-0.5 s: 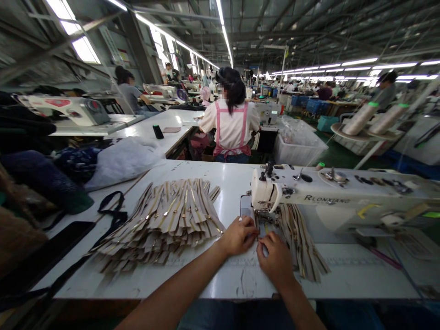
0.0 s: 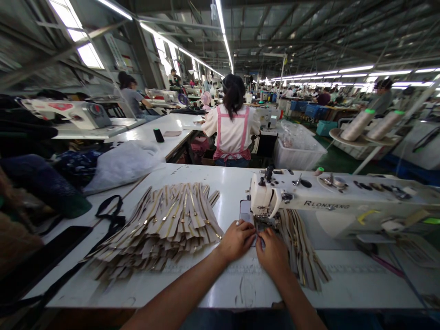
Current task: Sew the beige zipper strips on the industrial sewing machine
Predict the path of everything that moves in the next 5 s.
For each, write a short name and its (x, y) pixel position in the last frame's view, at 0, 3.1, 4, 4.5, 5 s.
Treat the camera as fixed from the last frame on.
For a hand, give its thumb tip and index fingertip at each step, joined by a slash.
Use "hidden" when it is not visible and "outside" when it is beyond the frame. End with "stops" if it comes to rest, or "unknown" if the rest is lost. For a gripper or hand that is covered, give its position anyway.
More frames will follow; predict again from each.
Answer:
beige zipper strip: (256, 222) (259, 254) (266, 273) stops
right hand: (261, 238)/(258, 237) (271, 235)/(261, 234) (263, 235)/(258, 234) stops

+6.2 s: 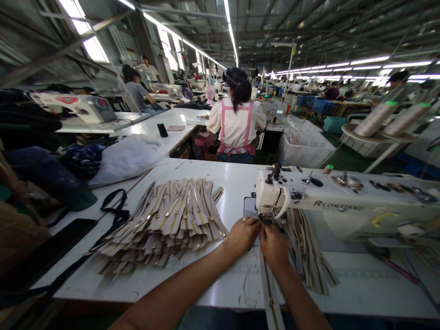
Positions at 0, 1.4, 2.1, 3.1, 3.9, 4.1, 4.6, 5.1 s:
beige zipper strip: (266, 273) (268, 276) (265, 256) (259, 240) (224, 225) (192, 183) (198, 198) hidden
left hand: (260, 229)/(263, 227) (261, 230)/(268, 227) (259, 231)/(264, 231) (258, 230)/(262, 230) (221, 217)/(230, 217) (186, 189)/(193, 189) (204, 199)/(202, 204) (269, 251)/(271, 254)
right hand: (263, 229)/(261, 227) (268, 249)/(262, 243) (266, 232)/(259, 228) (263, 230)/(261, 224) (257, 236)/(254, 229) (257, 236)/(254, 230) (255, 237)/(252, 231) (316, 253)/(320, 255)

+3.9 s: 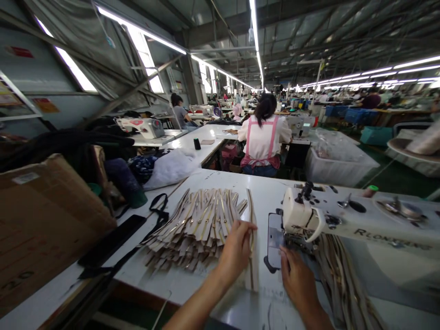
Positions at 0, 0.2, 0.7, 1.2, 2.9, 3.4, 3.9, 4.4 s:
beige zipper strip: (252, 238) (223, 193) (228, 208) hidden hidden hidden hidden hidden
beige zipper strip: hidden hidden hidden (356, 289) (272, 267) (270, 263) (273, 251) (280, 250)
left hand: (248, 230)/(257, 231) (218, 199)/(224, 199) (233, 210)/(231, 215) (299, 277)/(300, 281) (279, 270)/(283, 280) (270, 234)/(271, 242) (266, 211)/(267, 221) (279, 247)/(283, 250)
right hand: (284, 256)/(280, 248) (283, 257)/(280, 249) (282, 257)/(278, 251) (360, 293)/(366, 297) unknown

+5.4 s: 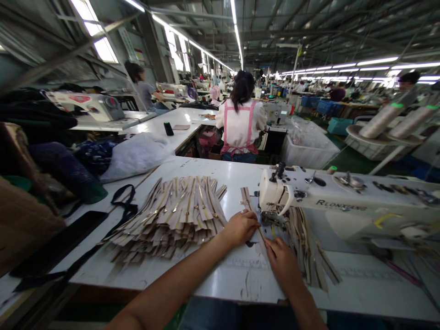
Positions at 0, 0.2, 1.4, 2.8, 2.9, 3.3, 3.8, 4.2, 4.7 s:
beige zipper strip: (258, 231) (259, 224) (261, 219) (264, 218) (264, 219) (264, 219) (264, 216) stops
left hand: (257, 226)/(262, 226) (257, 217)/(261, 217) (259, 214)/(261, 217) (262, 234)/(268, 233) (263, 235)/(267, 234) (262, 236)/(268, 234) (262, 234)/(267, 227) (261, 233)/(265, 218) (260, 233)/(264, 216)
right hand: (270, 244)/(263, 239) (267, 235)/(261, 231) (268, 234)/(264, 229) (270, 243)/(266, 241) (269, 244)/(266, 243) (269, 244)/(267, 246) (268, 234)/(265, 234) (267, 232)/(264, 224) (269, 232)/(265, 227)

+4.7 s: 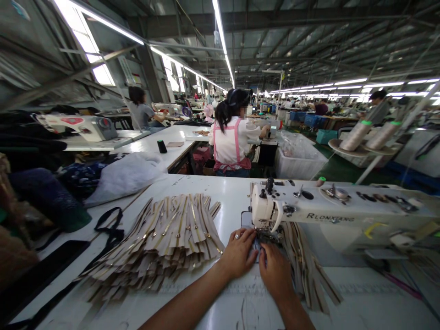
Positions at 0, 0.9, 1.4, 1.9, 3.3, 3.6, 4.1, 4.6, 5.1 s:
beige zipper strip: (256, 231) (245, 231) (245, 245) (273, 286) (266, 287) (267, 293) stops
left hand: (256, 253)/(259, 233) (255, 265)/(258, 265) (262, 286)/(262, 287) (267, 266)/(271, 266) (257, 249)/(261, 250) (259, 250)/(263, 248) (259, 249)/(264, 244) (259, 249)/(263, 245) (259, 247)/(261, 248)

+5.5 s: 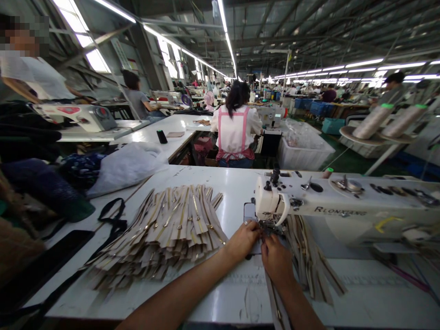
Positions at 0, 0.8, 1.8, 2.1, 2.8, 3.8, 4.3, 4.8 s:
beige zipper strip: (269, 280) (270, 284) (271, 289) (271, 288) (265, 261) (260, 247) (251, 255) (202, 197)
left hand: (262, 237)/(265, 236) (261, 235)/(264, 235) (262, 237)/(269, 237) (262, 237)/(269, 237) (260, 238)/(265, 236) (258, 236)/(262, 237) (246, 258)/(252, 256) (195, 205)/(202, 204)
right hand: (266, 243)/(261, 235) (265, 239)/(262, 233) (272, 257)/(265, 250) (270, 258)/(264, 252) (266, 238)/(260, 235) (263, 238)/(259, 232) (256, 248)/(251, 238) (255, 248)/(253, 240)

